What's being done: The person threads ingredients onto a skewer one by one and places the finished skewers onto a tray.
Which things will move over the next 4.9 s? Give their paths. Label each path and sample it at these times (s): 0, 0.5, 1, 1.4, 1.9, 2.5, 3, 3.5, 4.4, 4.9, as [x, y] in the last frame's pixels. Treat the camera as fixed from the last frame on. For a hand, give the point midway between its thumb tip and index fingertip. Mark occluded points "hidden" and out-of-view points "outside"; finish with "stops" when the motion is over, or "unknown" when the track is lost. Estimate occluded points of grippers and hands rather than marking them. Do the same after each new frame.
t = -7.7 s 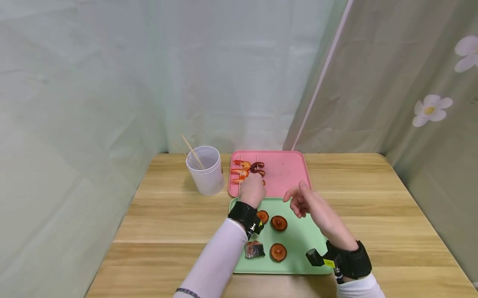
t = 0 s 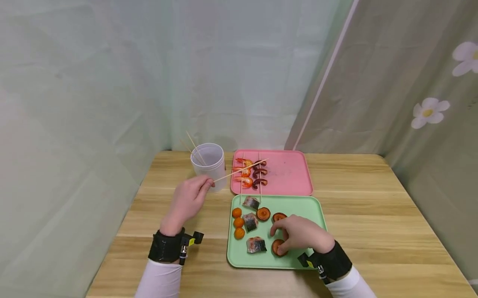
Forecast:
thin wooden skewer: [239, 171] [238, 170] [237, 171] [238, 171] [242, 170] [256, 183] [257, 183] [258, 183] [256, 183] [266, 181]
brown shiitake mushroom: [279, 248] [280, 248] [278, 245] [280, 225] [285, 187] [289, 177] [288, 175] [289, 176] [286, 174] [276, 178]
left hand: [204, 185] [203, 184] [202, 184] [202, 185] [207, 186] [215, 195] [218, 195] [218, 197] [216, 196] [227, 197]
right hand: [266, 247] [269, 251] [268, 245] [267, 226] [276, 186] [280, 170] [281, 169] [282, 168] [279, 167] [264, 181]

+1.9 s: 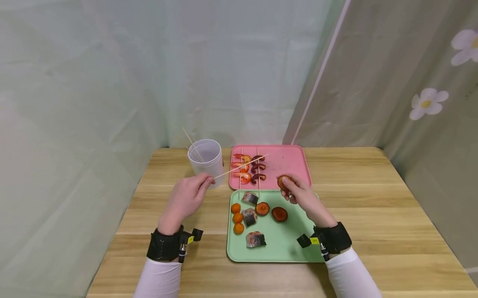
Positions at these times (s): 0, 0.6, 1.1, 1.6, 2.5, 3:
thin wooden skewer: [240, 166] [254, 178] [255, 179] [256, 179] [254, 178] [265, 176]
brown shiitake mushroom: [284, 182] [287, 172] [286, 170] [287, 170] [284, 169] [274, 173]
left hand: [205, 183] [213, 192] [216, 192] [216, 194] [215, 192] [225, 193]
right hand: [274, 181] [278, 165] [279, 164] [280, 163] [277, 162] [262, 177]

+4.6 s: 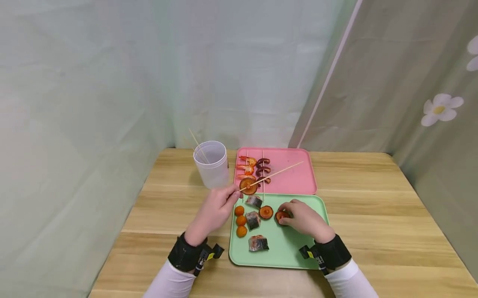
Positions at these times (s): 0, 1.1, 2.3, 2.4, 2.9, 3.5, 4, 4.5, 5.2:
thin wooden skewer: [270, 175] [267, 178] [277, 193] [276, 194] [276, 193] [274, 190] [272, 186] [277, 190] [282, 195]
brown shiitake mushroom: [249, 185] [245, 186] [253, 198] [253, 198] [251, 197] [251, 195] [249, 192] [252, 195] [259, 198]
brown shiitake mushroom: [283, 217] [293, 201] [314, 185] [312, 187] [311, 186] [309, 180] [307, 178] [300, 184] [279, 194]
left hand: [232, 196] [229, 196] [234, 207] [233, 207] [232, 206] [231, 205] [231, 202] [234, 204] [240, 208]
right hand: [271, 218] [279, 201] [305, 177] [303, 177] [303, 178] [301, 177] [298, 175] [291, 182] [270, 193]

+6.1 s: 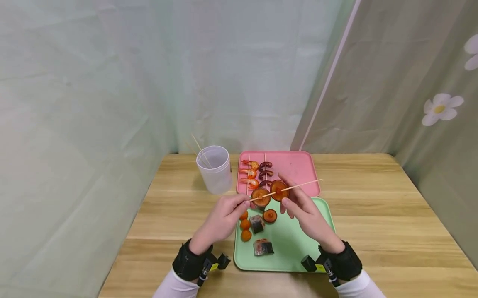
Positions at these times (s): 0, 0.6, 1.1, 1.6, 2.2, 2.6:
thin wooden skewer: [285, 190] [251, 163] [252, 159] [254, 157] [252, 157] [256, 162]
brown shiitake mushroom: [261, 197] [242, 176] [240, 176] [241, 176] [239, 175] [242, 179]
brown shiitake mushroom: [279, 190] [255, 162] [253, 162] [253, 161] [251, 161] [256, 165]
brown shiitake mushroom: [270, 216] [270, 216] [270, 216] [277, 221] [284, 216] [289, 203]
left hand: [244, 206] [230, 190] stops
right hand: [273, 188] [261, 204] [260, 216] [265, 224] [272, 219] [277, 201]

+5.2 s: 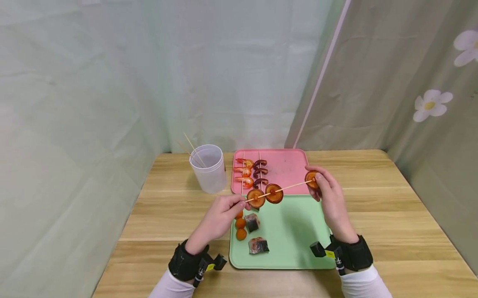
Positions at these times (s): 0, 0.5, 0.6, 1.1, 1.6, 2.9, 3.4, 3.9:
thin wooden skewer: [279, 190] [279, 190] [278, 190] [280, 188] [280, 188] [281, 172] [278, 173] [276, 173]
brown shiitake mushroom: [255, 198] [256, 197] [255, 197] [257, 197] [257, 197] [271, 183] [277, 179] [276, 179]
brown shiitake mushroom: [274, 193] [274, 192] [274, 192] [275, 191] [276, 192] [280, 174] [279, 170] [275, 171]
brown shiitake mushroom: [313, 180] [312, 179] [311, 179] [300, 181] [293, 184] [287, 165] [279, 161] [274, 162]
left hand: [239, 206] [239, 206] [239, 206] [239, 205] [240, 205] [259, 189] [272, 187] [274, 188]
right hand: [304, 171] [305, 171] [305, 171] [295, 175] [288, 179] [291, 176] [286, 183] [284, 185]

